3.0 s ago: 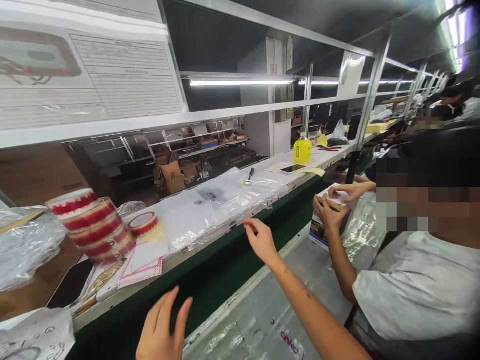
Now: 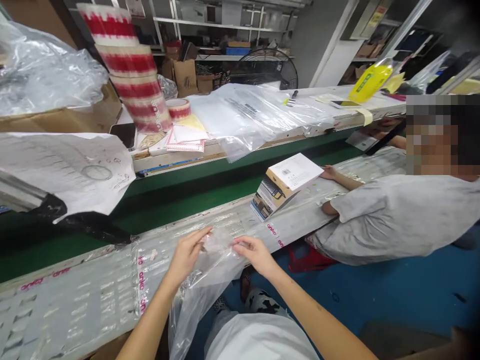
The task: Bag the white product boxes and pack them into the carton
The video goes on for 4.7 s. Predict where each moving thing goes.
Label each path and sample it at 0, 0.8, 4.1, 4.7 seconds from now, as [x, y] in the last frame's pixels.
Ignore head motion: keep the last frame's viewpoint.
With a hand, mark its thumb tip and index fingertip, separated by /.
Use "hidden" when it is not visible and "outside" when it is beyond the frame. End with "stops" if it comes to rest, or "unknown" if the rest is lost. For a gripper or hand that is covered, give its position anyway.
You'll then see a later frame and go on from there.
clear plastic bag: [204, 280] [296, 216] [254, 188] [199, 234]
white product box: [285, 186] [285, 186] [285, 186] [220, 217]
left hand: [204, 240]/[216, 234] [261, 213]/[256, 198] [179, 227]/[174, 230] [149, 208]/[148, 206]
right hand: [233, 248]/[231, 243] [306, 196]/[299, 198] [287, 171]/[285, 172] [203, 212]/[194, 165]

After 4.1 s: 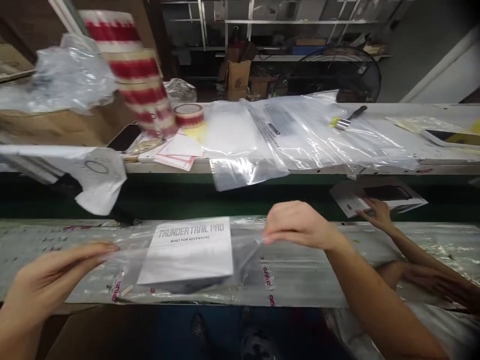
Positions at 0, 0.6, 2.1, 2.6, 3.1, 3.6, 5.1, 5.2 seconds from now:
clear plastic bag: [191, 258] [144, 263] hidden outside hidden hidden outside outside
white product box: [187, 255] [146, 276] hidden outside hidden hidden outside outside
open brown carton: [83, 335] [83, 335] outside outside outside outside outside outside
left hand: [93, 266]/[104, 258] [93, 225]/[101, 219] outside outside outside outside outside/[62, 352] outside/[54, 356]
right hand: [264, 244]/[264, 241] [153, 245]/[167, 186] unknown

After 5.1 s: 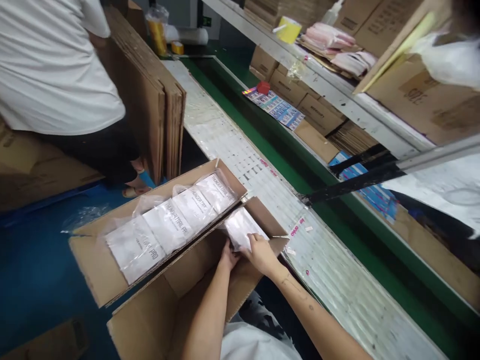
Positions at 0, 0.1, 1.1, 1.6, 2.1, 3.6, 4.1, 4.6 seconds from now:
right hand: [244, 247]/[246, 240] [248, 249]/[251, 237] [338, 259]/[329, 243] outside outside outside outside outside

